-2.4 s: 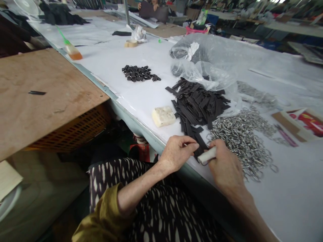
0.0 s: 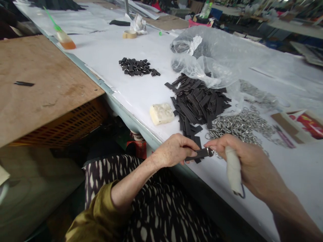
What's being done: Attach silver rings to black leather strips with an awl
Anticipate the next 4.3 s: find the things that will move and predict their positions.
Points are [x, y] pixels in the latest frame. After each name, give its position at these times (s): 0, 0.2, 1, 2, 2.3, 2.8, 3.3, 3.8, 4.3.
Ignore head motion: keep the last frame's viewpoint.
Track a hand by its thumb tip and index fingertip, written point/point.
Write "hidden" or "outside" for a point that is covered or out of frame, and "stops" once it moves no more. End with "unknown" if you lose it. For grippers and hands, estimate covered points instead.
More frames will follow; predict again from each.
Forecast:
white-handled awl: [233, 168] [236, 168] [229, 175] [207, 166] [201, 166] [203, 173] [214, 146] [212, 141] [213, 141]
black leather strip: [200, 154] [199, 155] [195, 159] [187, 131] [188, 132] [188, 141] [187, 127] [190, 126] [190, 128]
silver ring: [210, 152] [208, 154] [200, 158] [184, 128] [186, 127] hidden hidden hidden hidden
left hand: [196, 155]/[204, 157] [195, 156]/[201, 157] [189, 157]/[194, 160] [190, 139]/[188, 129] [191, 143]/[191, 129] [192, 133]/[188, 132] [187, 126]/[192, 130] [196, 131]/[196, 132] [195, 131]/[197, 131]
right hand: [221, 153]/[220, 156] [214, 151]/[218, 156] [208, 155]/[214, 161] [200, 148]/[192, 145] [198, 149]/[192, 150] [196, 154]/[192, 155] [196, 132]/[200, 129] stops

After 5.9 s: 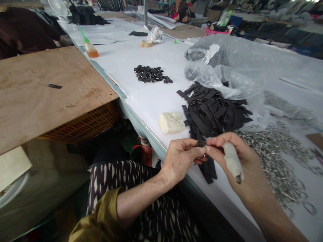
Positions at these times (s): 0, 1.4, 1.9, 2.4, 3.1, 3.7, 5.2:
white-handled awl: [233, 160] [250, 131] [203, 113] [198, 118] [213, 113] [210, 121] [201, 122]
black leather strip: [201, 144] [173, 147] [164, 136] [166, 136] [166, 137] [162, 135] [162, 137]
silver ring: [204, 157] [173, 157] [164, 145] [165, 144] [166, 146] [163, 145] [163, 148]
left hand: [213, 149]/[209, 151] [180, 148]/[181, 154] [168, 137]/[170, 144] [168, 137]/[171, 142] [170, 138]/[169, 145] [164, 136]/[167, 140] [165, 138]/[165, 146]
right hand: [207, 146]/[216, 147] [200, 121]/[208, 124] [179, 114]/[184, 119] [177, 119]/[182, 121] [190, 116]/[195, 117] [182, 125]/[188, 125] [176, 128]/[183, 128]

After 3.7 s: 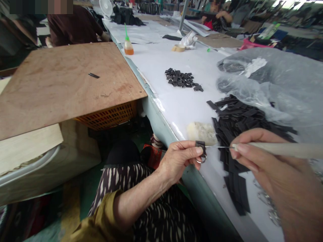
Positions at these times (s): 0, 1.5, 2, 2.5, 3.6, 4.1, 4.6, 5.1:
white-handled awl: [278, 149] [263, 147] [276, 146] [291, 145] hidden outside [263, 225] [254, 227]
black leather strip: [200, 147] [199, 148] [197, 147] [198, 149] [189, 161] hidden hidden hidden
silver ring: [201, 159] [199, 161] [196, 159] [196, 160] [186, 175] hidden hidden hidden
left hand: [206, 150]/[205, 154] [204, 151]/[202, 159] [200, 149]/[198, 158] [201, 151]/[199, 158] [198, 165]/[191, 167] [187, 77]/[185, 79] [196, 109]/[195, 109] [228, 168]/[233, 173]
right hand: [232, 143]/[237, 144] [223, 144]/[230, 146] unknown

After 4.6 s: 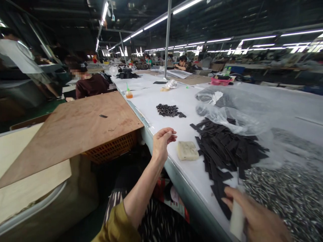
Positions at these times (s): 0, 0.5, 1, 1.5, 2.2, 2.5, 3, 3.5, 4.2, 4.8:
white-handled awl: [238, 216] [239, 226] [242, 221] outside outside outside [255, 211] outside [277, 241] [259, 202]
black leather strip: hidden [225, 196] [227, 198] [236, 198] [227, 190] [229, 190] [226, 187] [220, 186] [224, 194] [218, 192]
pile of silver rings: [285, 195] [285, 195] [285, 195] [285, 195] [285, 195] [281, 190] [276, 185] [266, 183] stops
left hand: [173, 132]/[173, 132] [201, 170]/[205, 173] [217, 193]/[222, 198] [246, 206]/[242, 209] [231, 192]/[228, 194] [233, 192]/[230, 193] [230, 189]/[226, 189] [225, 189]/[222, 189] [230, 198]/[230, 199] [223, 196]/[225, 199]
right hand: [235, 206]/[225, 195] [234, 207]/[225, 200] [256, 219]/[239, 208] [249, 231]/[242, 221] outside [279, 241]/[289, 230] [245, 206]/[255, 198] [290, 230]/[297, 229] [272, 222]/[265, 218] [233, 183]/[240, 185]

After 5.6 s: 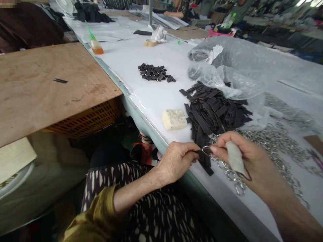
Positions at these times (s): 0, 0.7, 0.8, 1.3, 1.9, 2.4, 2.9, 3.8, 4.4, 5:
white-handled awl: [236, 158] [205, 173] [207, 173] [219, 158] [217, 149] [218, 150] [216, 150] [211, 151] [210, 151] [249, 120]
black leather strip: [197, 153] [191, 148] [193, 149] [195, 145] [194, 140] [194, 141] [192, 142] [189, 140] [189, 140] [185, 140]
silver ring: [207, 151] [190, 145] [192, 146] hidden hidden hidden hidden hidden hidden [188, 148]
left hand: [198, 155]/[207, 156] [197, 148]/[195, 143] [196, 148]/[194, 145] [195, 143]/[195, 146] [199, 144]/[200, 149] [198, 145]/[201, 150] [202, 144]/[203, 148] [196, 143]/[196, 150] [195, 143]/[196, 150] [189, 141]/[187, 144]
right hand: [211, 148]/[219, 152] [202, 161]/[196, 162] [203, 161]/[198, 162] [200, 146]/[205, 144] [198, 141]/[206, 138] [198, 142]/[206, 139] [198, 143]/[204, 141] [194, 143]/[201, 142] [195, 143]/[201, 142] [220, 112]/[212, 117]

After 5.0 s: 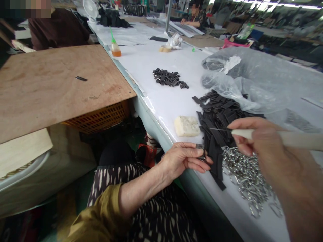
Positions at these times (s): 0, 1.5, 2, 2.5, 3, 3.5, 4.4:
white-handled awl: [278, 138] [226, 146] [236, 129] [218, 122] [213, 124] [240, 119] [231, 127]
black leather strip: [200, 149] [194, 140] [188, 139] [186, 139] [188, 138] stops
silver ring: [203, 158] [196, 150] hidden hidden hidden hidden hidden
left hand: [205, 151]/[202, 153] [198, 143]/[199, 148] [196, 140]/[192, 145] [193, 139]/[189, 144] [194, 139]/[189, 144] [193, 136]/[189, 142] [192, 135]/[189, 143]
right hand: [245, 126]/[233, 129] [202, 139]/[201, 131] [210, 119]/[210, 127] [198, 119]/[201, 127] [194, 120]/[198, 128] [214, 117]/[216, 125] [207, 123]/[210, 131]

